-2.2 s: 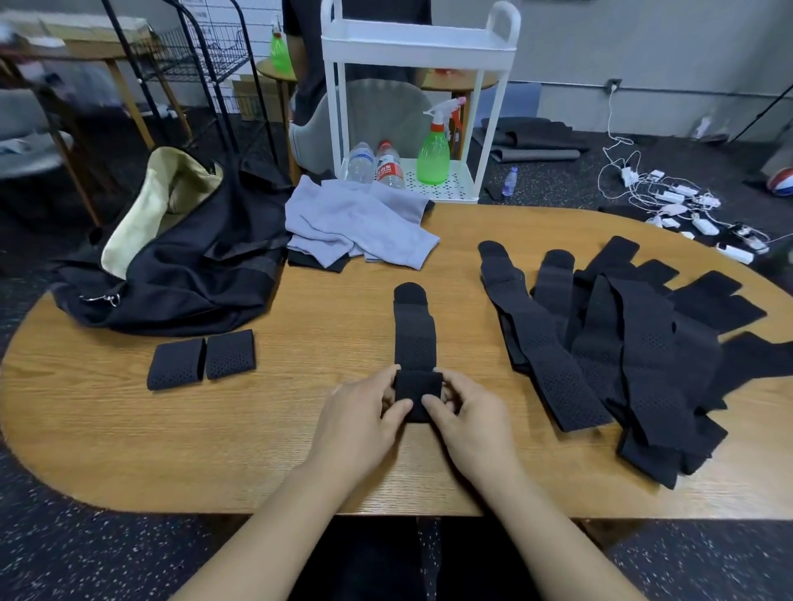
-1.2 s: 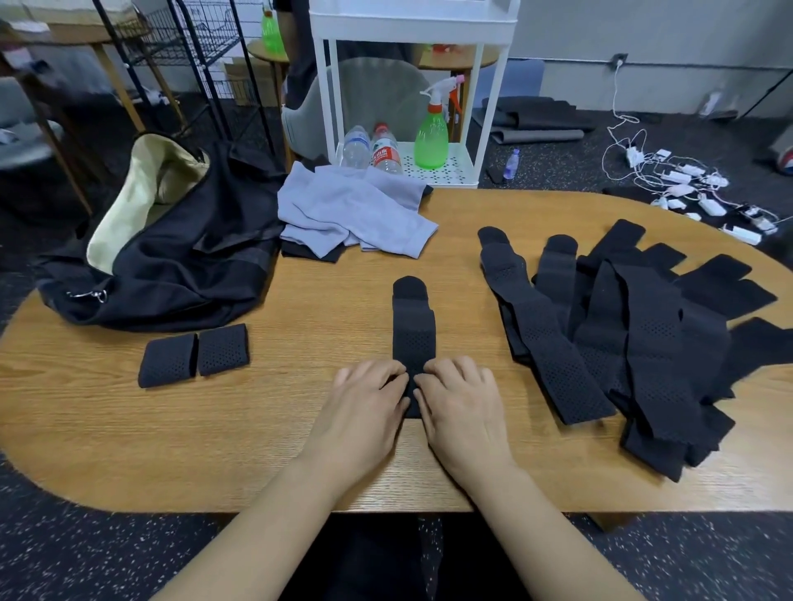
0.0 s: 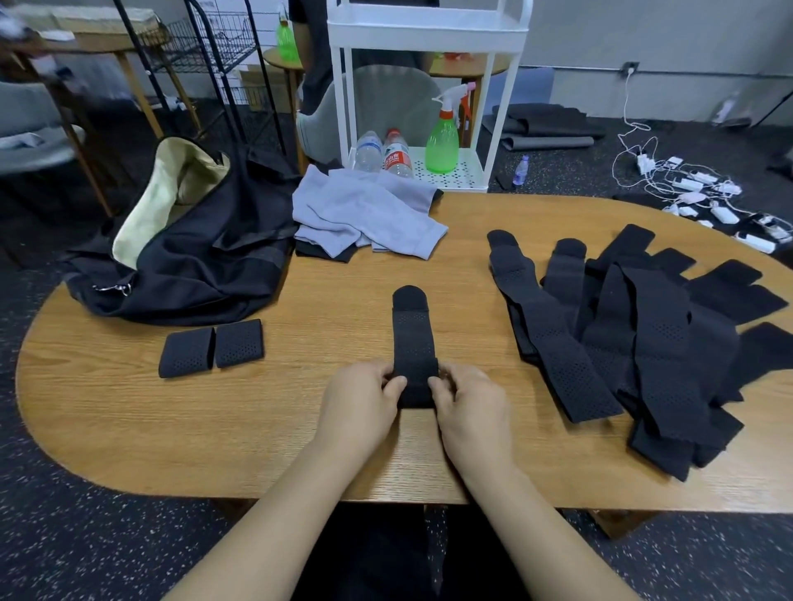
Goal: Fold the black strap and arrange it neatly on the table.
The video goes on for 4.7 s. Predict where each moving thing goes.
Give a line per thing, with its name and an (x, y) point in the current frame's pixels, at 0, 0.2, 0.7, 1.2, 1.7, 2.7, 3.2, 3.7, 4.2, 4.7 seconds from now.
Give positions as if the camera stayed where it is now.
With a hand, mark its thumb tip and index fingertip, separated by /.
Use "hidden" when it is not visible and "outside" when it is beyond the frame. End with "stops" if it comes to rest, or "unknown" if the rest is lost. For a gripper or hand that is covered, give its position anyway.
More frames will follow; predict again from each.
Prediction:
black elastic strap: (414, 348) (415, 347) (415, 347) (412, 362) (412, 361) (410, 352) (414, 382) (423, 380) (423, 372) (423, 367)
left hand: (400, 371)/(402, 374) (402, 365)/(396, 370) (416, 388)/(411, 370) (399, 405)/(404, 373) (398, 366)/(401, 367) (410, 386)/(411, 341) (417, 422)/(416, 379) (408, 386)/(413, 373) (409, 356)/(406, 366) (410, 390)/(418, 368)
right hand: (434, 373)/(434, 371) (433, 371)/(438, 352) (439, 400)/(430, 371) (435, 411)/(427, 380) (436, 368)/(431, 360) (414, 391)/(418, 362) (422, 427)/(419, 397) (435, 385)/(433, 368) (439, 357)/(443, 355) (422, 403)/(428, 368)

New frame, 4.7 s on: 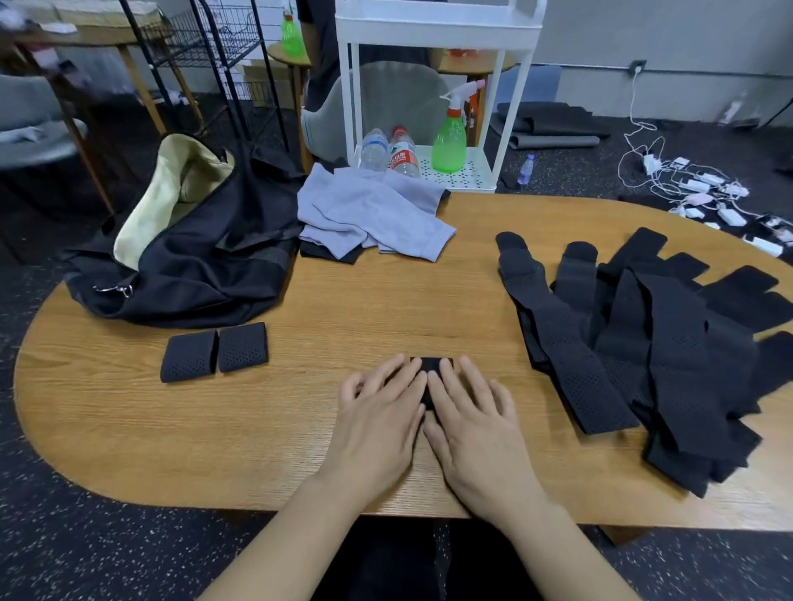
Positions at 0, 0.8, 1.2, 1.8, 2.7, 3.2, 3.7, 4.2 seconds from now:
black elastic strap: (431, 374) (327, 350) (278, 342) stops
black elastic strap: (560, 335) (560, 335) (560, 335) (560, 335) (466, 353) (462, 372) (452, 370) (453, 371)
black elastic strap: (527, 332) (527, 332) (527, 332) (527, 332) (527, 332) (529, 301) stops
left hand: (419, 399)/(426, 376) (299, 399)/(313, 367) (254, 382)/(270, 354) (350, 377)/(358, 354) (424, 391)/(426, 363) (468, 423)/(471, 374) (452, 434)/(450, 404) (453, 437)/(449, 408)
right hand: (430, 413)/(437, 376) (336, 384)/(326, 353) (290, 383)/(281, 351) (449, 375)/(445, 332) (454, 425)/(459, 414) (501, 350)/(504, 322) (465, 423)/(446, 395) (469, 333)/(450, 304)

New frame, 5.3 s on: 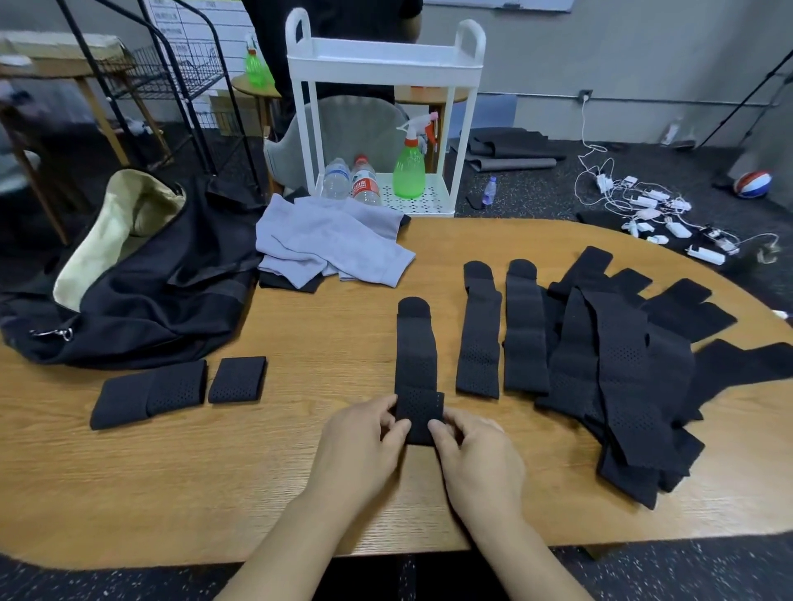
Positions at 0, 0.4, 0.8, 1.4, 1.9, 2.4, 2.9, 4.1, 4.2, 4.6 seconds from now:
black elastic strap: (418, 374) (414, 372) (416, 373) (418, 398) (423, 375) (423, 374) (423, 390) (422, 392) stops
left hand: (409, 414)/(404, 384) (405, 410)/(404, 396) (407, 418)/(405, 405) (424, 460)/(420, 421) (409, 404)/(415, 404) (416, 394)/(398, 393) (424, 439)/(418, 401) (417, 403)/(408, 393) (413, 417)/(411, 385) (424, 430)/(427, 377)
right hand: (435, 409)/(432, 395) (427, 397)/(438, 380) (425, 423)/(430, 403) (434, 476)/(424, 441) (437, 396)/(436, 392) (435, 392)/(445, 385) (443, 439)/(432, 415) (433, 428)/(438, 397) (437, 435)/(435, 401) (438, 434)/(431, 408)

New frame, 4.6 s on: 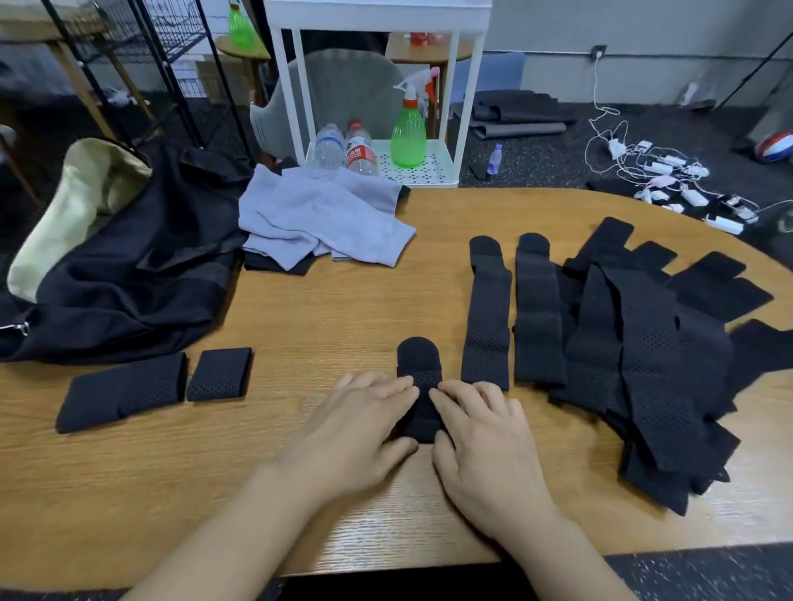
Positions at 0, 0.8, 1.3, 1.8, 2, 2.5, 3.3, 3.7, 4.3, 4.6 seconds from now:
black elastic strap: (219, 374) (219, 374) (219, 374) (219, 374) (219, 374) (199, 363) (198, 372) stops
black elastic strap: (420, 392) (420, 391) (421, 387) (393, 383) (332, 375) (249, 356) (255, 357) stops
black elastic strap: (488, 313) (488, 313) (488, 313) (488, 313) (488, 313) (488, 313) (480, 325) (420, 394) (422, 385) (428, 389)
left hand: (427, 429)/(430, 369) (405, 391)/(408, 389) (398, 381)/(394, 357) (376, 430)/(391, 401) (312, 416)/(332, 401) (226, 450)/(243, 388) (372, 391)/(374, 370) (386, 402)/(397, 380) (406, 457)/(407, 437) (413, 460)/(415, 441)
right hand: (442, 433)/(434, 402) (442, 382)/(443, 369) (440, 390)/(444, 363) (400, 424)/(399, 389) (346, 424)/(344, 383) (277, 416)/(266, 365) (462, 395)/(467, 390) (418, 446)/(414, 426) (415, 362)/(412, 325) (423, 336)/(425, 304)

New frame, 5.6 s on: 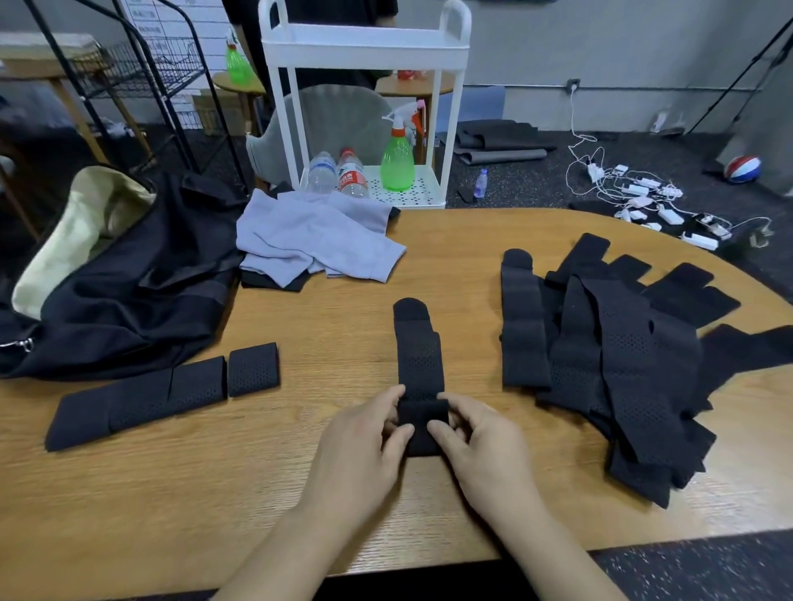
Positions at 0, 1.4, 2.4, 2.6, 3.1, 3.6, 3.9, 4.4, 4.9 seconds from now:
black elastic strap: (420, 378) (417, 379) (410, 368) (409, 363) (409, 377) (403, 367) (402, 365) (400, 365) (405, 407)
left hand: (415, 420)/(410, 372) (411, 435)/(416, 425) (406, 386)/(403, 367) (403, 401)/(414, 391) (402, 418)/(412, 393) (397, 381)/(395, 396) (392, 378)/(389, 384) (387, 401)/(400, 380) (416, 443)/(410, 393)
right hand: (429, 420)/(428, 390) (439, 436)/(429, 410) (448, 422)/(436, 392) (446, 417)/(428, 397) (438, 423)/(423, 395) (432, 376)/(430, 364) (428, 367)/(430, 365) (435, 395)/(419, 371) (430, 453)/(413, 410)

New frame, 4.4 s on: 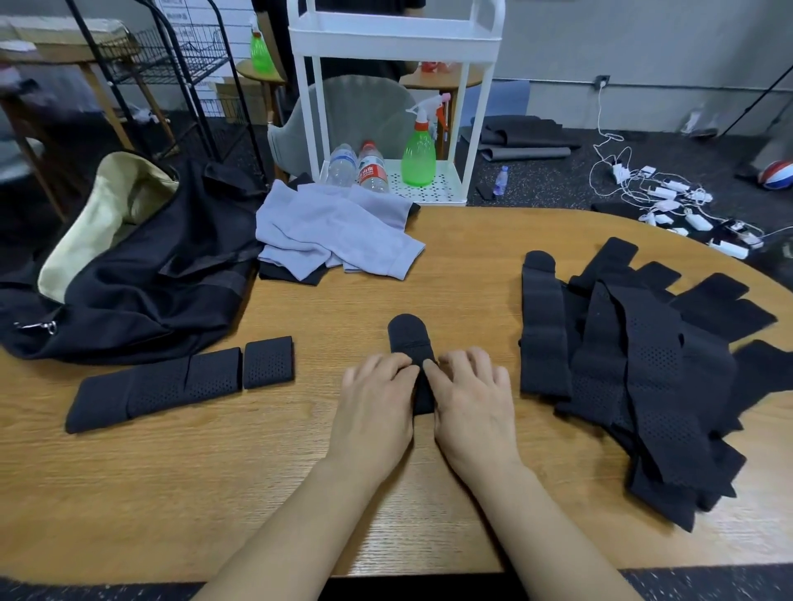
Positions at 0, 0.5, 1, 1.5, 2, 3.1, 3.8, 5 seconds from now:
black elastic strap: (415, 364) (420, 415) (422, 390) (417, 379) (412, 374) (42, 390) (87, 373) (96, 394)
black elastic strap: (543, 325) (543, 325) (543, 325) (543, 325) (543, 325) (543, 325) (543, 325) (492, 336)
left hand: (401, 402)/(415, 381) (431, 448)/(426, 396) (403, 383)/(407, 390) (401, 364)/(394, 372) (403, 396)/(413, 354) (77, 424)/(97, 385) (128, 409)/(154, 361) (433, 392)/(431, 362)
right hand: (450, 398)/(435, 372) (444, 458)/(428, 413) (439, 377)/(439, 373) (438, 355)/(446, 362) (416, 412)/(423, 378) (97, 415)/(109, 394) (152, 396)/(165, 360) (460, 429)/(463, 418)

